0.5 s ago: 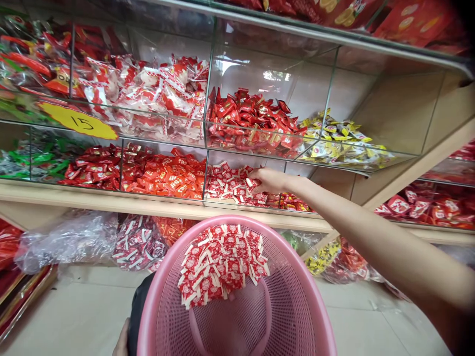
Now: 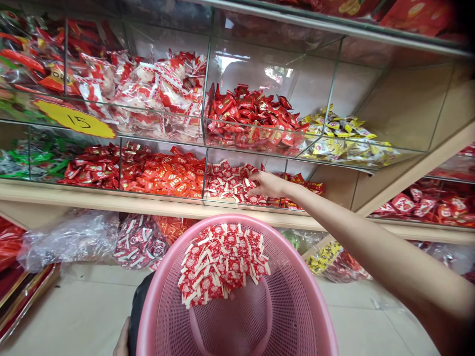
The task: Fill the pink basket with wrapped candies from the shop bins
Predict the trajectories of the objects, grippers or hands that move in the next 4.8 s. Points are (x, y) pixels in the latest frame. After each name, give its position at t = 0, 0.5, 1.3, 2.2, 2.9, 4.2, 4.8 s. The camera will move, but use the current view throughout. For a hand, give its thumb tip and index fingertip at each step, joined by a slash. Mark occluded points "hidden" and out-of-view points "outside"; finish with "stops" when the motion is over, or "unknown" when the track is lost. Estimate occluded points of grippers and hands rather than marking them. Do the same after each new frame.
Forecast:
handful of red-and-white wrapped candies: (252, 184) (243, 196) (233, 245) hidden hidden hidden hidden
right hand: (248, 195)/(257, 190) (242, 207)/(248, 205) (236, 246)/(232, 239) (260, 272)/(256, 272) (256, 273)/(246, 272) (245, 267)/(240, 265) (261, 253)/(257, 254)

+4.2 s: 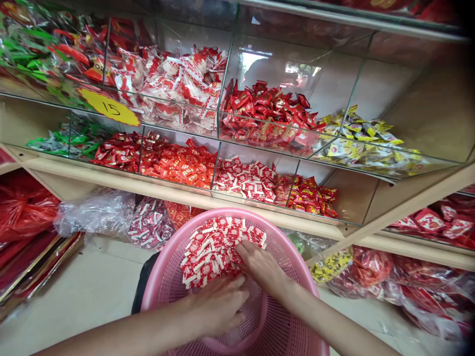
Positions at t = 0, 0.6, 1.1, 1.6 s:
left hand: (244, 319)/(249, 306) (238, 286)/(238, 284) (252, 302)/(256, 290) (248, 302)/(254, 295)
right hand: (244, 259)/(240, 256) (261, 247)/(258, 248) (267, 258)/(265, 262) (265, 258)/(263, 264)

